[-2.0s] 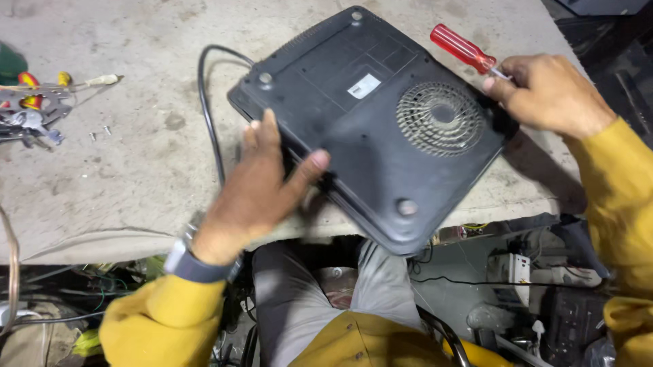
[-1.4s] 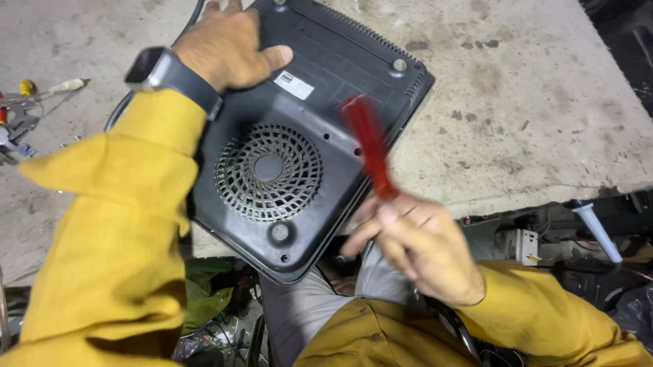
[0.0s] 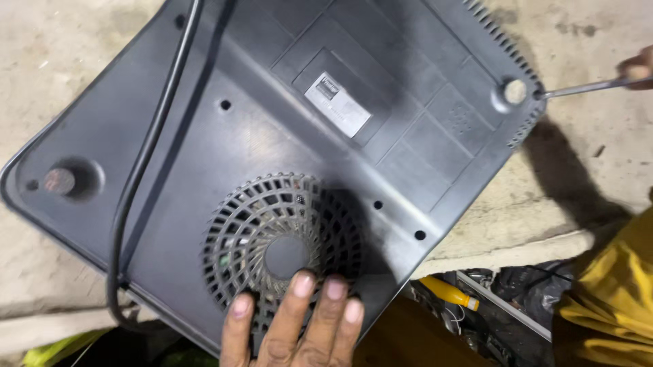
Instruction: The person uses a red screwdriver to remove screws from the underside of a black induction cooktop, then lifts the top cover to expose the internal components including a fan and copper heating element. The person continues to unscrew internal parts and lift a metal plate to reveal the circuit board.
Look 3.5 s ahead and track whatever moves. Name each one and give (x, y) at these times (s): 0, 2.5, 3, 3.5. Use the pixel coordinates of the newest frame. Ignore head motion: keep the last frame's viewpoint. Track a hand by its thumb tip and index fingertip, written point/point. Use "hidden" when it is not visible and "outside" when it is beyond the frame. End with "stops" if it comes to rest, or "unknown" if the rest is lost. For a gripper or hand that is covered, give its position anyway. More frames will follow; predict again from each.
black induction cooktop body: (286, 163) (300, 161) (294, 162) (294, 162)
left hand: (348, 326)/(350, 300) outside/(414, 262) outside outside

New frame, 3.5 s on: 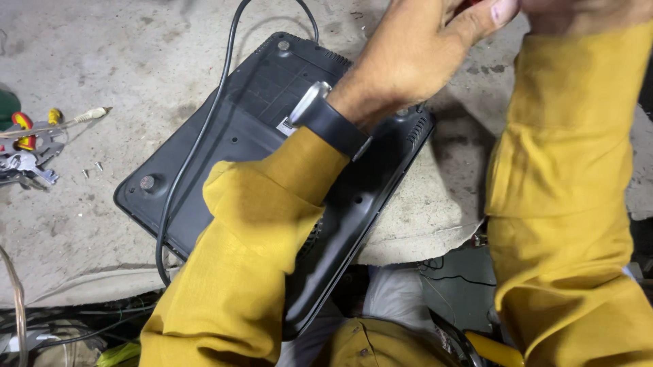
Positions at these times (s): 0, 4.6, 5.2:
red-handled screwdriver: (469, 5) (480, 24) (475, 23)
left hand: (503, 2)/(495, 10) (456, 65)/(459, 64) (476, 74)/(448, 64)

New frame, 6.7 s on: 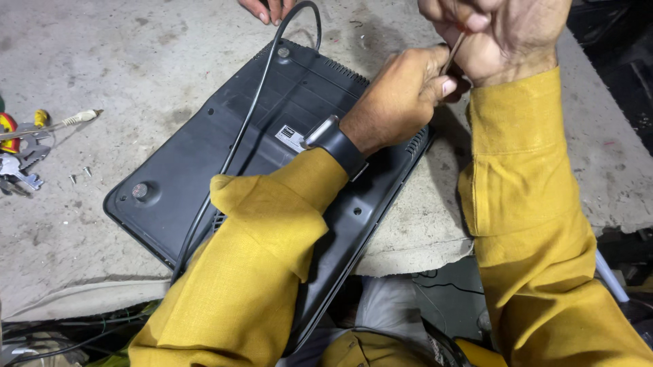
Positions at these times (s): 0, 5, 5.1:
red-handled screwdriver: (457, 43) (426, 116) (428, 114)
black induction cooktop body: (270, 181) (283, 187) (283, 185)
left hand: (460, 74)/(460, 72) outside/(266, 299) outside/(273, 296)
right hand: outside/(508, 10) (435, 114)/(432, 118) (438, 118)/(437, 121)

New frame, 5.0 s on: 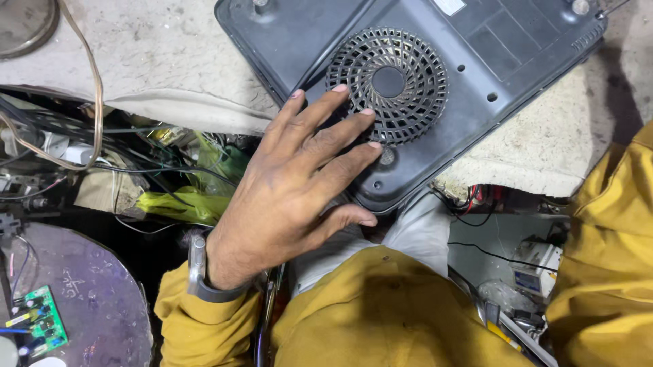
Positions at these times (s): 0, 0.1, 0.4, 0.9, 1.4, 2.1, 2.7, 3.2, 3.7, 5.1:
red-handled screwdriver: (617, 6) (623, 4) outside outside stops
black induction cooktop body: (413, 46) (414, 45) (407, 46) (424, 46) outside outside outside outside outside (433, 6)
cooktop top cover with control panel: hidden hidden hidden hidden (584, 128) outside outside outside outside outside
left hand: (375, 228)/(374, 152) (377, 229)/(378, 153) (382, 185)/(384, 138) (406, 170)/(415, 145) (538, 123)/(550, 82) outside outside outside (248, 41)/outside outside
right hand: outside/(620, 15) (642, 7)/(624, 21) outside/(649, 31) (442, 212)/(419, 192) (577, 157)/(529, 138) outside outside outside (450, 74)/outside outside

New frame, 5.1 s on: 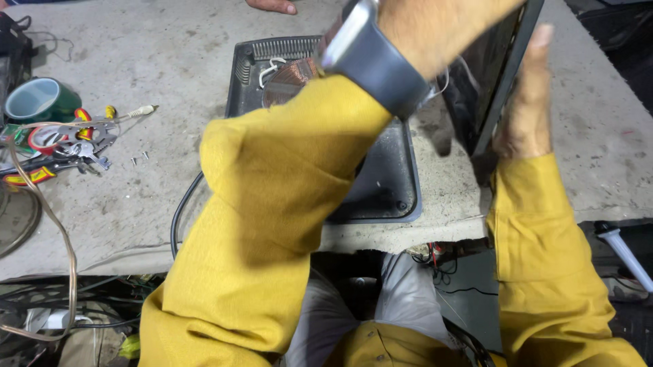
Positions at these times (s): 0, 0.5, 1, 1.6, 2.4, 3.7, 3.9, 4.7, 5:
red-handled screwdriver: (500, 132) (500, 132) (500, 132) (500, 132) (500, 132) hidden hidden (169, 69) (169, 71)
cooktop top cover with control panel: (495, 66) (545, 51) (532, 38) (520, 34) outside (439, 49) stops
left hand: outside (399, 73)/(404, 57) (379, 96)/(378, 94) (410, 44)/(400, 22) (535, 47)/(533, 27) (234, 132)/(221, 141) (245, 147)/(234, 160) (307, 104)/(302, 99) (306, 104)/(297, 103)
right hand: (547, 48)/(509, 30) (578, 76)/(622, 23) (600, 71)/(614, 35) (609, 56)/(582, 49) (492, 98)/(506, 79) unknown

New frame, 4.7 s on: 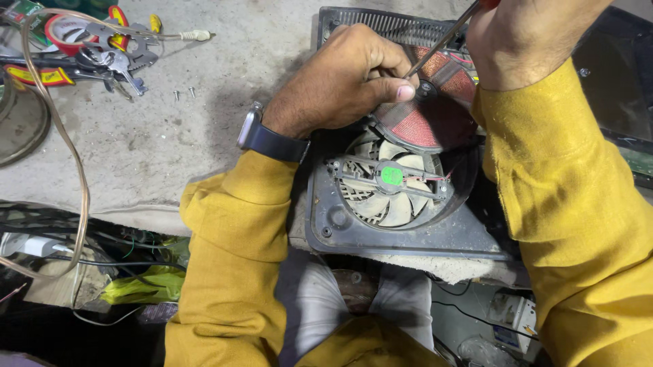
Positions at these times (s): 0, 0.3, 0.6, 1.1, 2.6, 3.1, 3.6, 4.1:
red-handled screwdriver: (454, 31) (445, 31) (432, 33) outside outside outside outside outside
left hand: (416, 96)/(409, 87) (411, 94)/(398, 89) (392, 93)/(387, 91) (401, 62)/(404, 64) (402, 102)/(396, 89) (391, 119)/(379, 98) (383, 121)/(364, 94) (255, 59)/(247, 59)
right hand: (467, 35)/(474, 32) (464, 31)/(471, 28) (487, 15)/(493, 13) outside (407, 42)/outside (401, 43)/outside (410, 37)/(405, 6) outside

